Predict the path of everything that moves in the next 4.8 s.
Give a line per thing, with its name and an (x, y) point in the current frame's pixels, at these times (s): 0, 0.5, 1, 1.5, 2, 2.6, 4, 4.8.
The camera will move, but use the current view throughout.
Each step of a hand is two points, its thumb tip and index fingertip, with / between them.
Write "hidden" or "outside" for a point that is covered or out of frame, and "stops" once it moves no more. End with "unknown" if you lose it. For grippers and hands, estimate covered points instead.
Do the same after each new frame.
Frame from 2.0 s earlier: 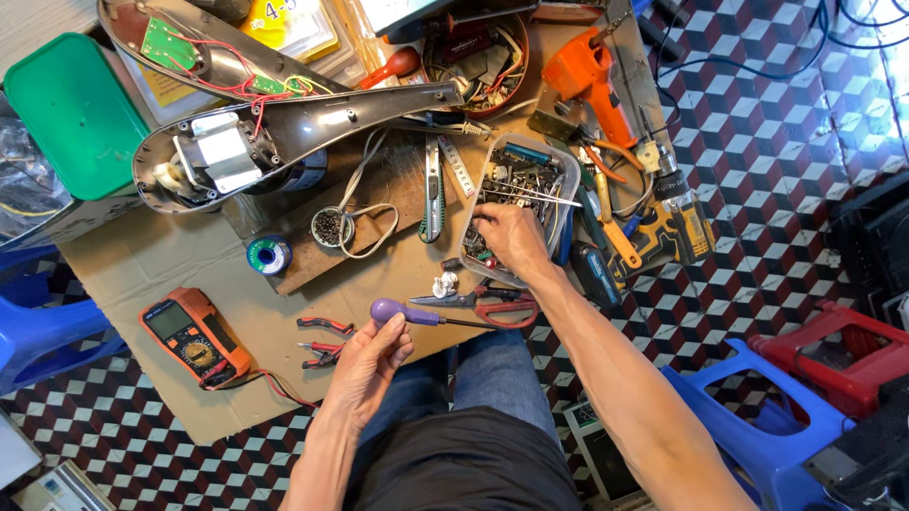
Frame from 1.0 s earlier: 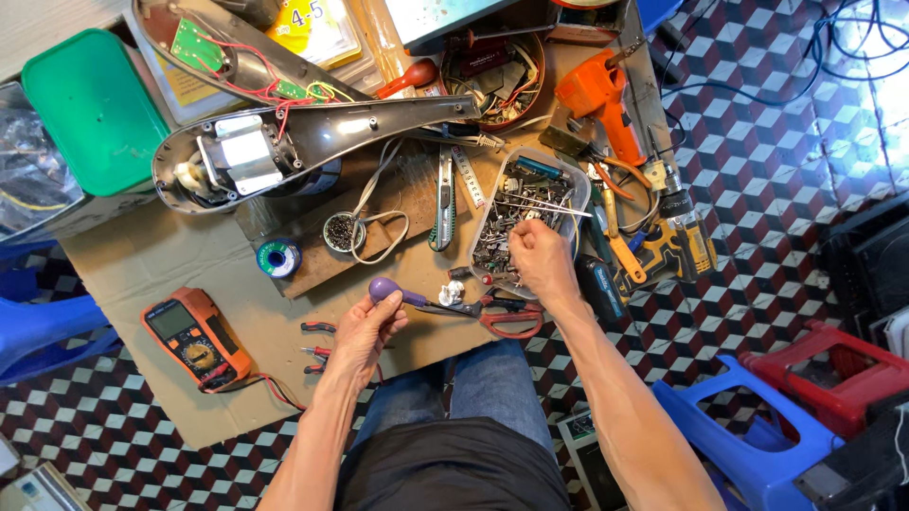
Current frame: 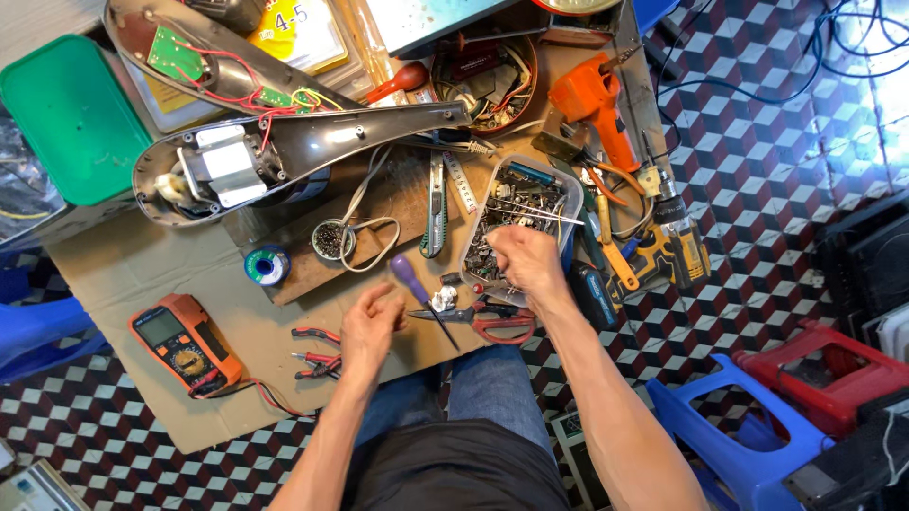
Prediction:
small dark screw: (487, 241) (489, 260) (481, 241) (489, 244) (476, 245) (444, 230) (412, 231) (444, 240)
left hand: (407, 287)/(404, 278) (477, 274)/(480, 260) (465, 247)/(481, 240) (472, 249)/(490, 247) (458, 251)/(478, 253) (433, 236)/(451, 239) (395, 238)/(414, 237) (431, 248)/(444, 240)
right hand: (485, 228)/(481, 232) (502, 258)/(499, 266) (490, 255)/(486, 240) (503, 249)/(496, 242) (498, 249)/(482, 247) (452, 237)/(451, 234) (422, 243)/(421, 228) (449, 251)/(448, 232)

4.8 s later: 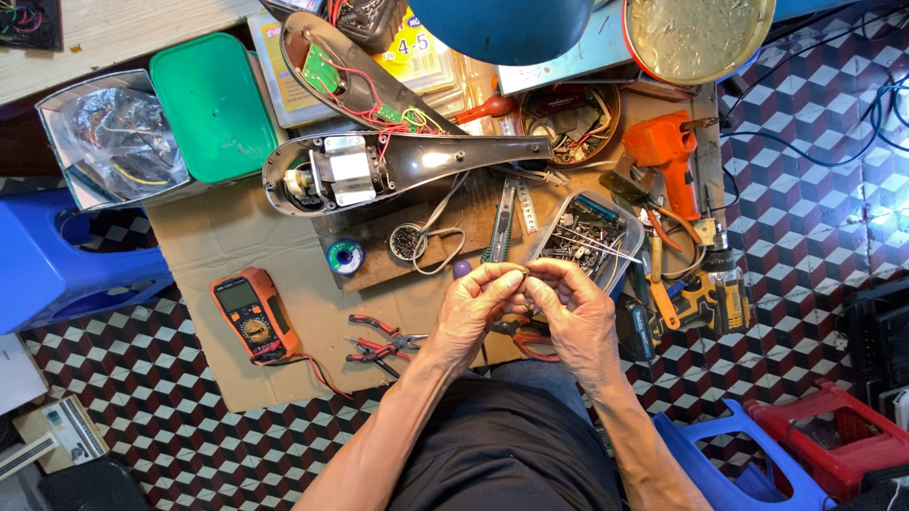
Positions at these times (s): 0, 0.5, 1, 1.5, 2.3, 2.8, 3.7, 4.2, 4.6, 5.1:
purple-handled screwdriver: (462, 271) (462, 271) (462, 271) (462, 271) (462, 271) (472, 302) (455, 211) stops
clear plastic tub of screws: (585, 253) (585, 253) (585, 253) (585, 253) (585, 253) (585, 253) (585, 253) (585, 253) (570, 249) (564, 247)
metal tweezers: (601, 247) (601, 247) (601, 247) (601, 247) (601, 247) (601, 247) (599, 231) (589, 230) (604, 250) (596, 236)
small dark screw: (525, 273) (538, 270) (536, 268) (539, 281) (419, 325) (422, 317) hidden hidden hidden hidden
left hand: (512, 278)/(522, 271) (515, 280)/(531, 269) (510, 276)/(530, 261) (522, 291)/(537, 275) (407, 325)/(414, 324) (412, 315)/(420, 312) (484, 300)/(492, 296) (488, 320)/(505, 315) (530, 300)/(513, 286) (574, 312)/(560, 303)
right hand: (532, 285)/(531, 266) (544, 282)/(546, 265) (543, 285)/(548, 271) (546, 298)/(550, 282) (469, 340)/(482, 325) (465, 345)/(471, 346) (608, 253)/(623, 228) (561, 233)/(557, 214) (634, 259)/(623, 244) (584, 241)/(582, 231)

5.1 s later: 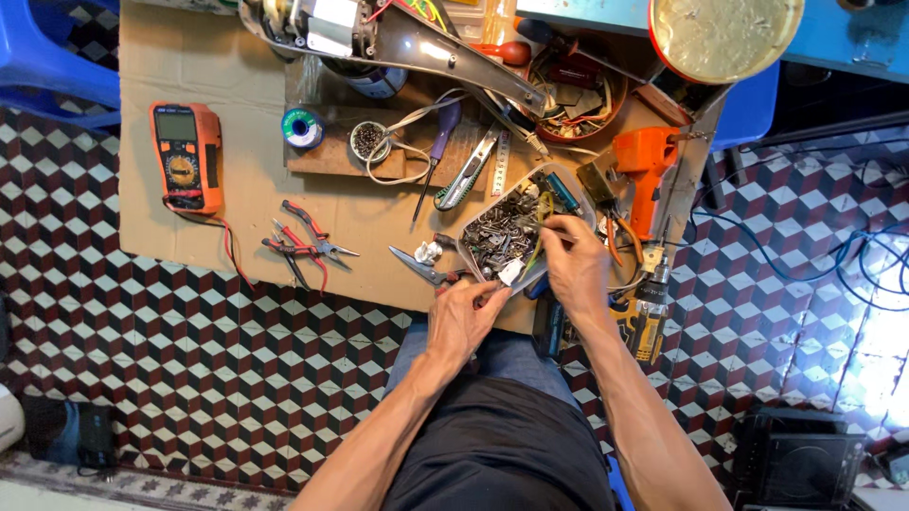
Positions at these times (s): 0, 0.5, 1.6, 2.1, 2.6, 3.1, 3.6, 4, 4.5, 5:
metal tweezers: (557, 236) (536, 230) (513, 230) (511, 225) (526, 228) (505, 219) (529, 208) (566, 214) (591, 240) (586, 196)
left hand: (506, 293)/(497, 282) (481, 275)/(482, 291) (479, 256)/(465, 272) (491, 266)/(469, 284) (491, 269)/(476, 283) (490, 268)/(476, 279) (462, 251)/(455, 243) (499, 221)/(496, 198) (497, 206)/(503, 196) (528, 200)/(524, 187)
right hand: (542, 226)/(544, 217) (513, 217)/(510, 209) (494, 225)/(498, 215) (497, 220)/(501, 211) (506, 220)/(509, 209) (485, 214)/(486, 203) (524, 204)/(529, 202) (586, 212)/(586, 211) (613, 196)/(585, 218) (548, 191)/(540, 190)

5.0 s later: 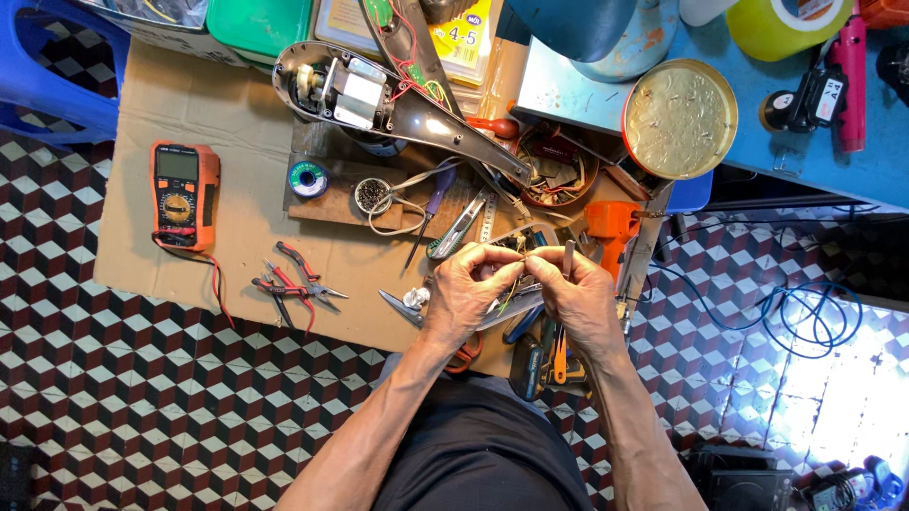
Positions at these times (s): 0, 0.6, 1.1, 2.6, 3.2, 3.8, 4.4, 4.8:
metal tweezers: (567, 270) (571, 290) (572, 290) (551, 265) (565, 223) (568, 207) stops
small dark screw: (523, 258) (498, 271) (497, 268) (494, 243) (535, 176) hidden hidden hidden
left hand: (520, 270)/(516, 258) (479, 243)/(518, 237) (481, 246)/(517, 236) (484, 242)/(500, 212) (525, 178)/(533, 146) (527, 153)/(530, 126) stops
right hand: (536, 263)/(528, 260) (559, 259)/(547, 259) (566, 257)/(556, 256) (534, 239)/(532, 232) (562, 174)/(560, 171) (561, 150)/(562, 146) (560, 147)/(559, 146) (568, 151)/(564, 149)

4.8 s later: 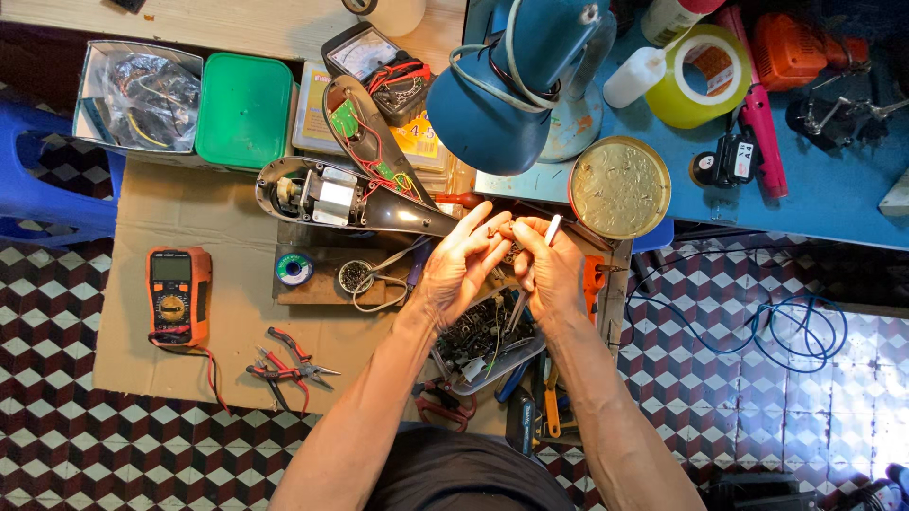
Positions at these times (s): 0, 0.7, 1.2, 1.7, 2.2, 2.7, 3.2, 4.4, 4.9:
purple-handled screwdriver: (418, 264) (418, 264) (418, 264) (418, 264) (418, 264) (418, 264) (418, 264) (426, 288) (376, 292)
metal tweezers: (534, 270) (542, 303) (569, 370) (573, 372) (538, 357) (497, 326) (502, 349) (502, 349) hidden
left hand: (486, 234)/(489, 206) (499, 266)/(502, 250) (609, 219)/(616, 204) (566, 215)/(569, 201) (503, 329)/(503, 324) (368, 347)/(378, 337) (297, 340)/(311, 331) (292, 258)/(310, 262) (304, 251)/(316, 260)
right hand: (522, 225)/(520, 222) (535, 271)/(532, 264) (575, 336)/(572, 332) (584, 342)/(580, 336) (535, 329)/(527, 330) (493, 317)/(504, 296) (442, 375)/(441, 387) (410, 291)/(432, 290) (389, 304)/(412, 293)

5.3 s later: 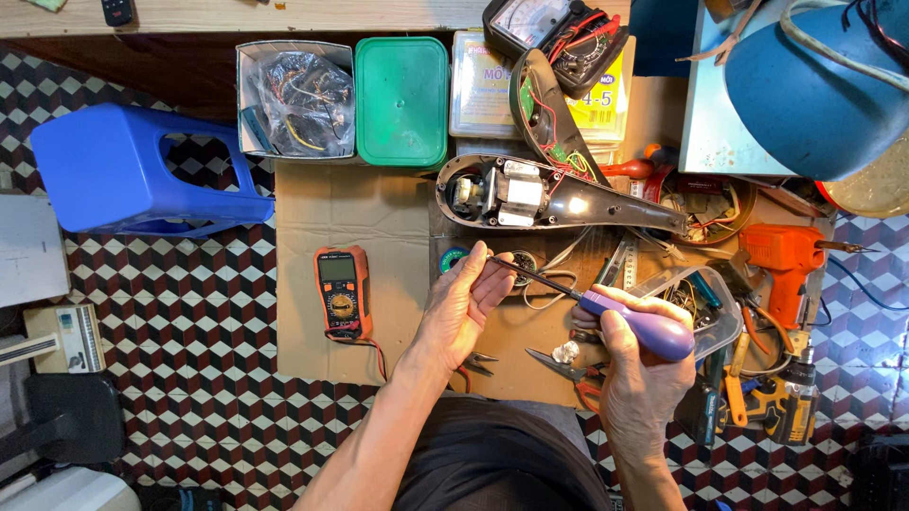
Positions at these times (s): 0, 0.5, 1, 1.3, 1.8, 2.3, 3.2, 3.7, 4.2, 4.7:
purple-handled screwdriver: (591, 301) (579, 313) (576, 296) (563, 264) (533, 231) (524, 225) (493, 198) (484, 197) (513, 197) (505, 200)
small dark screw: (490, 255) (486, 263) (486, 248) (485, 228) hidden hidden hidden hidden hidden hidden
left hand: (477, 250)/(486, 256) (475, 256)/(484, 261) (475, 244)/(489, 248) (480, 239)/(498, 236) (471, 243)/(433, 206) (483, 235)/(443, 190) (484, 233)/(450, 194) stops
right hand: (612, 316)/(632, 302) (588, 333)/(617, 316) (594, 318)/(632, 295) (578, 284)/(615, 266) (543, 245)/(574, 222) (528, 240)/(561, 215) (483, 211)/(489, 168) (477, 208)/(488, 176) (494, 197)/(520, 181) (490, 207)/(529, 194)

